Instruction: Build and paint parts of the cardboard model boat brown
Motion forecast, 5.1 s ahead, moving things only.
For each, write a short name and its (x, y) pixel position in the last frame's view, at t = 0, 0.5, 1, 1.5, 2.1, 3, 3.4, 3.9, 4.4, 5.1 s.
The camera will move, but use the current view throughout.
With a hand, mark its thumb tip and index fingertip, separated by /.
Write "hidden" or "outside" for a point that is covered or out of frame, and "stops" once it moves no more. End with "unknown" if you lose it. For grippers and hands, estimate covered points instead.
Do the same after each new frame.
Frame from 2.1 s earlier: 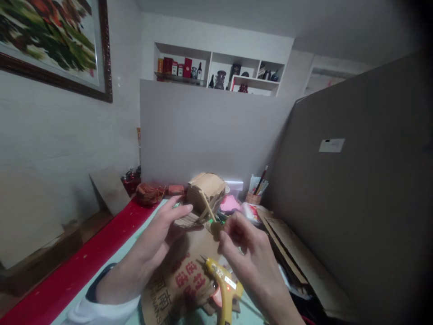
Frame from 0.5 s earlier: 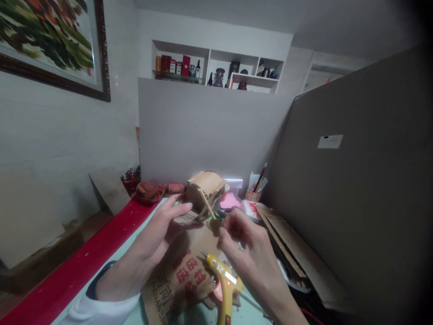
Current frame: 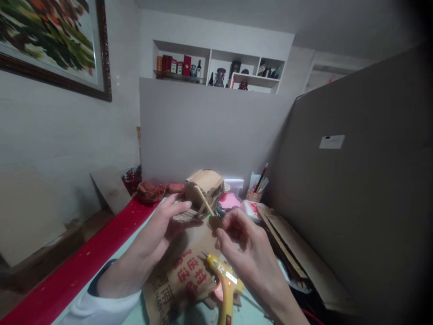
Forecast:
cardboard model boat: (202, 195) (202, 195) (204, 198) (208, 201) stops
left hand: (195, 204)/(194, 192) (195, 203)/(196, 192) (196, 206)/(197, 194) (201, 208)/(202, 198) (197, 207)/(197, 197) stops
right hand: (219, 229)/(223, 234) (218, 224)/(221, 232) (232, 217)/(233, 224) (221, 225)/(227, 219) (215, 226)/(218, 234) (218, 224)/(221, 233) stops

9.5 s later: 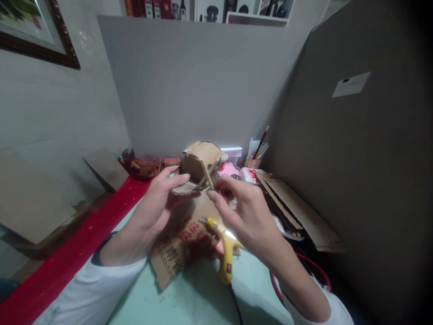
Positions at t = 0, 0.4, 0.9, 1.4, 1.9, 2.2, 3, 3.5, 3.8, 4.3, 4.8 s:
cardboard model boat: (200, 166) (198, 167) (197, 168) (204, 169) (208, 177) (199, 189) (192, 201) (177, 212) (171, 218) (167, 217) (168, 216)
left hand: (194, 177)/(191, 167) (192, 175)/(190, 166) (188, 173)/(190, 164) (185, 171)/(187, 165) (189, 179)/(194, 171) (186, 195)/(186, 186) (179, 205)/(179, 197) (168, 219)/(165, 210) (162, 226)/(158, 215) (151, 226)/(146, 215) (154, 236)/(160, 228)
right hand: (212, 192)/(217, 202) (208, 193)/(216, 203) (221, 174)/(224, 188) (235, 165)/(238, 150) (254, 175)/(264, 161) (215, 210)/(219, 198) (203, 222)/(206, 207) (194, 240)/(197, 230) (187, 248)/(186, 240) (178, 256)/(182, 250) (178, 249)/(181, 246)

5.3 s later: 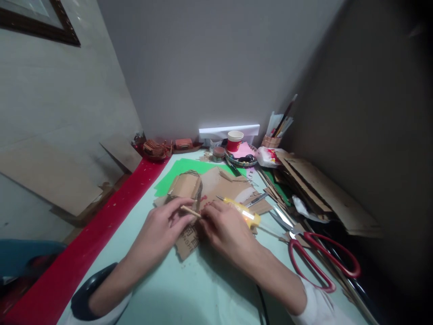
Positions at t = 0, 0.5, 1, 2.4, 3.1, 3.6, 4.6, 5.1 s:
right hand: (201, 222)/(203, 220) (204, 220)/(206, 218) (255, 195)/(252, 198) (264, 265)/(247, 245) (263, 262)/(250, 249) stops

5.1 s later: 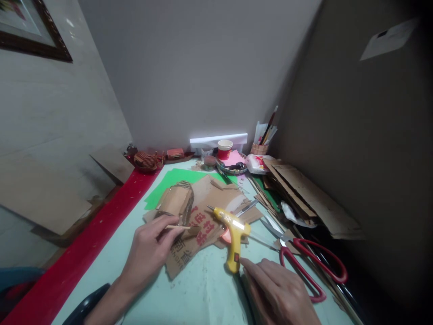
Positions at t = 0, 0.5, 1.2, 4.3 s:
yellow hot glue gun: (234, 227) (234, 227) (234, 227) (97, 225)
left hand: (181, 224)/(182, 223) (182, 223)/(182, 223) (182, 225)/(181, 226) (74, 234)/(83, 240)
right hand: (253, 276)/(240, 262) (253, 275)/(240, 262) (253, 275)/(240, 262) (221, 267)/(196, 256)

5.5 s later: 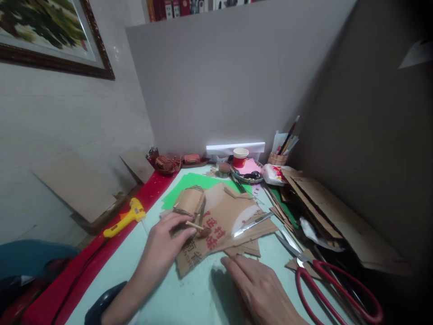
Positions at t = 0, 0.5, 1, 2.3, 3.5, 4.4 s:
cardboard model boat: (189, 208) (189, 208) (189, 208) (189, 208) (189, 208) (188, 217)
left hand: (194, 226)/(194, 222) (198, 226)/(198, 223) (197, 224)/(198, 227) (194, 230)/(196, 236) (179, 238)/(181, 226) (179, 223)/(179, 220)
right hand: (244, 283)/(222, 265) (228, 305)/(221, 266) (224, 294)/(220, 269) (206, 241)/(200, 240) (209, 241)/(202, 241) (217, 234)/(217, 234)

